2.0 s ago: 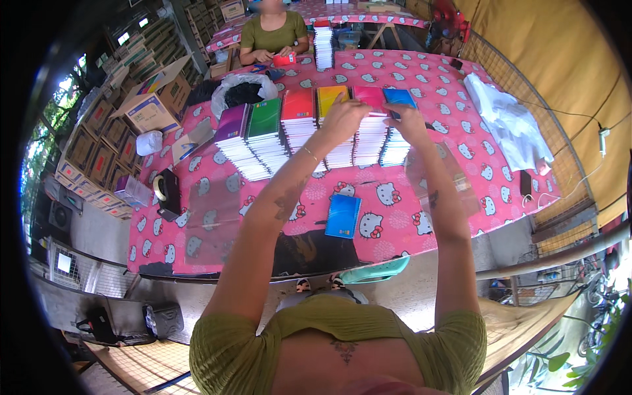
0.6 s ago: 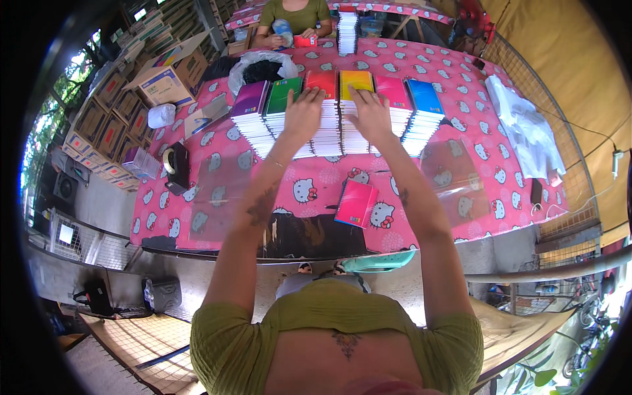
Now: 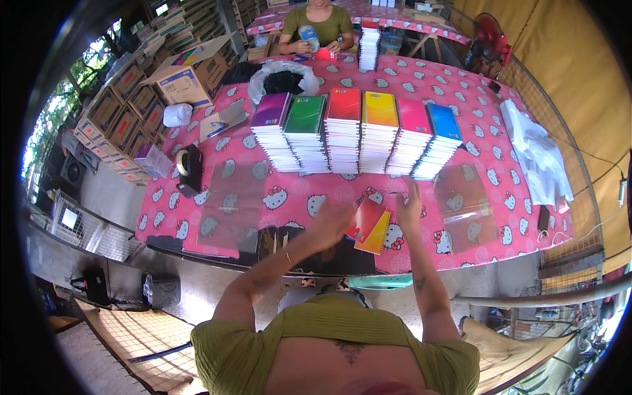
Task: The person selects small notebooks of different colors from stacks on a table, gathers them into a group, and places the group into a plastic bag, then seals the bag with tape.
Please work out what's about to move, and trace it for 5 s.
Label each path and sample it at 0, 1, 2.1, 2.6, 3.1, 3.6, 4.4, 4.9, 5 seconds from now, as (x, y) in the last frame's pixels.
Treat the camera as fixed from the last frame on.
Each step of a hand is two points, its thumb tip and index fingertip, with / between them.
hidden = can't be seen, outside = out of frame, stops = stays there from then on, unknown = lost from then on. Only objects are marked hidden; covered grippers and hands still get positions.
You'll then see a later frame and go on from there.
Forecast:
bundle of small spiral notebooks: (368, 226) (368, 226) (374, 223) (368, 230) (347, 227) (341, 228) (293, 221) (238, 199) (239, 198)
red notebook: (365, 219) (385, 215) hidden hidden hidden hidden hidden hidden hidden
green notebook: (305, 114) (362, 231) hidden hidden hidden hidden hidden hidden hidden
purple notebook: (271, 109) (271, 109) (375, 218) (372, 227) hidden hidden hidden hidden hidden
left hand: (345, 219)/(350, 207) (380, 202)/(370, 205) (359, 233)/(360, 219) (340, 238)/(342, 216) (345, 243)/(336, 207) (341, 248)/(327, 209) (288, 219)/(276, 206) (234, 190)/(227, 196) (234, 192)/(226, 196)
right hand: (397, 196)/(400, 177) (390, 148)/(394, 127) (390, 219)/(388, 218) (377, 219)/(372, 218) (351, 238)/(362, 204) (334, 243)/(349, 215) (304, 231)/(313, 202) (250, 197)/(260, 195) (251, 199)/(262, 196)

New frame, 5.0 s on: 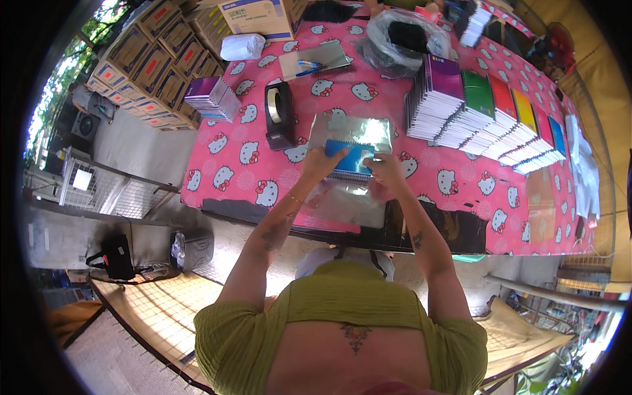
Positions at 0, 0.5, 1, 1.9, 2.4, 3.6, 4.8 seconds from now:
clear plastic wrapper: (349, 170) (341, 170) (344, 170) (349, 152) (350, 150) (349, 158) (344, 159)
left hand: (348, 152)/(324, 154) (295, 123)/(271, 117) (319, 196)/(318, 190) (353, 128)/(351, 125) (356, 132)/(354, 128) (348, 160)/(352, 153) (279, 116)/(283, 117)
right hand: (364, 162)/(371, 159) (366, 212)/(363, 207) (375, 193)/(371, 188) (333, 189)/(337, 166) (335, 187)/(338, 164) (350, 176)/(359, 152) (362, 177)/(364, 159)

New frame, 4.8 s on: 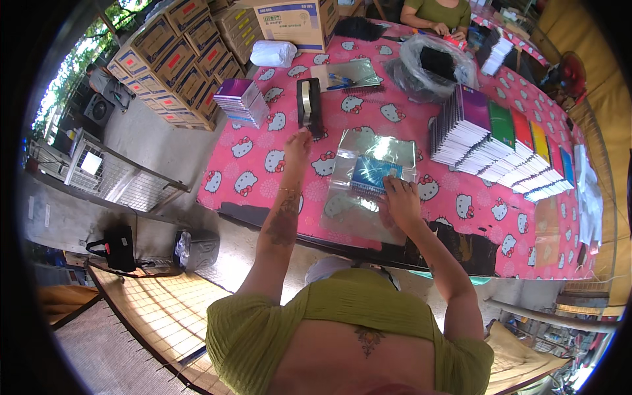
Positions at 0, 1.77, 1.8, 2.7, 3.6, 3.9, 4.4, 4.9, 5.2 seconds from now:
clear plastic wrapper: (371, 177) (380, 170) (381, 169) (374, 173) (382, 174) (380, 168) (382, 174) (378, 171) (376, 171)
left hand: (304, 128)/(307, 130) (325, 142)/(310, 129) (318, 135)/(303, 124) (345, 160)/(351, 153) (392, 155)/(388, 126) (376, 162)/(374, 149) (375, 173)/(374, 160) (319, 121)/(309, 116) (300, 117)/(298, 116)
right hand: (384, 195)/(387, 177) (396, 174)/(397, 156) (395, 174)/(396, 158) (374, 182)/(375, 163) (390, 186)/(386, 167) (385, 160)/(381, 148) (386, 172)/(384, 159) (384, 161)/(394, 144) (385, 162)/(394, 147)

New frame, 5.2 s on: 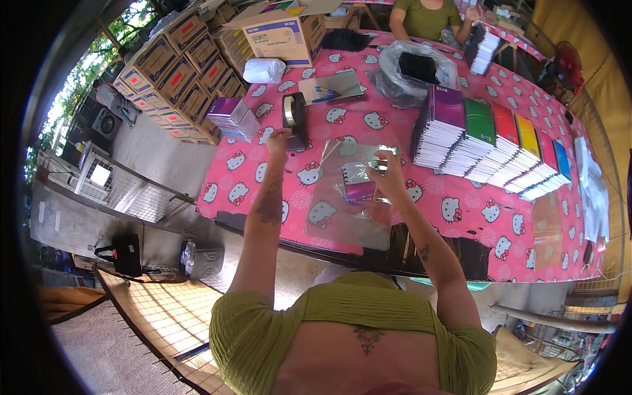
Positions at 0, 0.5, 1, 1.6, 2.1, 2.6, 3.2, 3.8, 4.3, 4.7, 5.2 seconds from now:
bundle of small spiral notebooks: (358, 183) (360, 183) (357, 179) (371, 181) (373, 196) (367, 200) (363, 199) (369, 202) stops
clear plastic wrapper: (358, 179) (361, 179) (357, 176) (371, 175) (373, 190) (365, 195) (359, 191) (370, 195) (368, 188) (369, 198) (371, 195)
left hand: (291, 130)/(290, 130) (338, 154)/(337, 150) (361, 153)/(357, 157) (367, 189)/(353, 163) (336, 157)/(339, 152) (296, 134)/(296, 132) (350, 179)/(357, 168) (375, 181)/(381, 172) (359, 180)/(364, 161) (360, 196)/(365, 184) (367, 174)/(362, 170)
right hand: (368, 171)/(377, 155) (367, 171)/(378, 156) (372, 165)/(381, 154) (381, 188)/(373, 179) (392, 170)/(391, 162) (354, 195)/(360, 182) (350, 195)/(354, 181) (375, 215)/(375, 194) (373, 178)/(372, 167) (377, 197)/(374, 181) (374, 186)/(381, 169)

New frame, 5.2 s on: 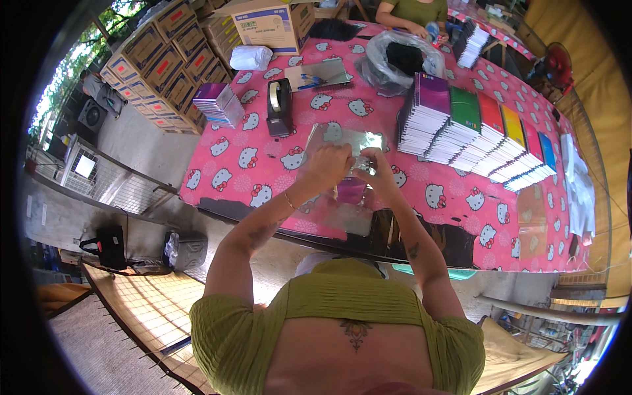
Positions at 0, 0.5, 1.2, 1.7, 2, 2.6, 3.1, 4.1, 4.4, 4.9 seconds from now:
bundle of small spiral notebooks: (353, 184) (348, 181) (350, 181) (348, 176) (329, 152) (207, 88) (230, 87) stops
clear plastic wrapper: (353, 179) (348, 177) (350, 178) (348, 173) (329, 149) (207, 88) (230, 87) stops
blue notebook: hidden hidden hidden hidden hidden hidden hidden (515, 217) (553, 243) (553, 243)
pink notebook: hidden hidden hidden hidden hidden (534, 142) (534, 142) (534, 142) (541, 144) (477, 230)
green notebook: (465, 109) (465, 109) (465, 109) (465, 109) (465, 109) (465, 109) (465, 109) (465, 109) (465, 109) (493, 149)
left hand: (348, 159)/(344, 155) (273, 118)/(269, 118) (339, 150)/(336, 144) (335, 152)/(339, 149) (324, 169)/(311, 141) (211, 82)/(210, 97) (369, 94)/(361, 73) (533, 195)/(529, 190) (503, 182)/(503, 169) (482, 181)/(492, 165)
right hand: (356, 170)/(362, 154) (355, 170)/(360, 157) (357, 171)/(363, 157) (355, 176)/(369, 152) (344, 162)/(361, 134) (421, 199)/(428, 190) (521, 186)/(539, 178) (485, 222)/(483, 216) (526, 159)/(534, 146) (486, 215)/(482, 210)

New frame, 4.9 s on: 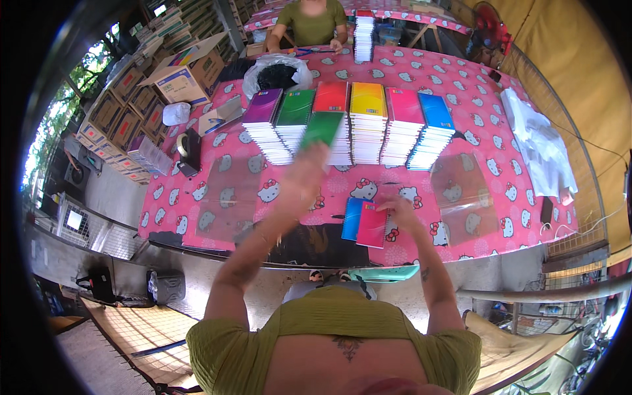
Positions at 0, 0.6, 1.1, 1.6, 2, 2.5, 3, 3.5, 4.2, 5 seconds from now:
bundle of small spiral notebooks: hidden hidden hidden hidden hidden hidden (358, 223) (335, 214) (295, 222) (297, 220)
green notebook: (321, 133) (358, 219) hidden hidden hidden hidden hidden hidden hidden hidden
yellow notebook: (367, 99) (371, 136) (358, 202) hidden hidden hidden hidden hidden hidden hidden
red notebook: (331, 97) (324, 98) (366, 224) (354, 231) hidden hidden hidden hidden hidden hidden
pink notebook: (404, 105) (404, 105) (404, 105) (369, 212) (378, 222) (378, 222) hidden hidden hidden hidden
yellow notebook: hidden (361, 101) (361, 101) (370, 103) (361, 219) (361, 219) (361, 219) (336, 186) hidden hidden
blue notebook: (436, 112) (436, 112) (436, 112) (436, 112) (436, 112) (438, 124) (373, 226) (357, 221) hidden hidden
purple notebook: (263, 107) (263, 107) (263, 107) (263, 107) (263, 107) (248, 124) (350, 227) (337, 218) hidden hidden
left hand: (320, 170)/(325, 151) (316, 117)/(323, 105) (361, 221)/(364, 206) (364, 127)/(365, 119) (362, 173)/(359, 161) (244, 123)/(244, 107) (360, 203)/(352, 186) (309, 229)/(311, 207) (299, 238)/(291, 202) (292, 236)/(289, 201)
right hand: (391, 205)/(383, 202) (391, 149)/(388, 140) (404, 168)/(404, 153) (373, 222)/(372, 209) (411, 186)/(416, 171) (445, 142)/(448, 135) (391, 212)/(396, 203) (343, 205)/(335, 202) (288, 236)/(318, 204) (292, 235)/(309, 210)

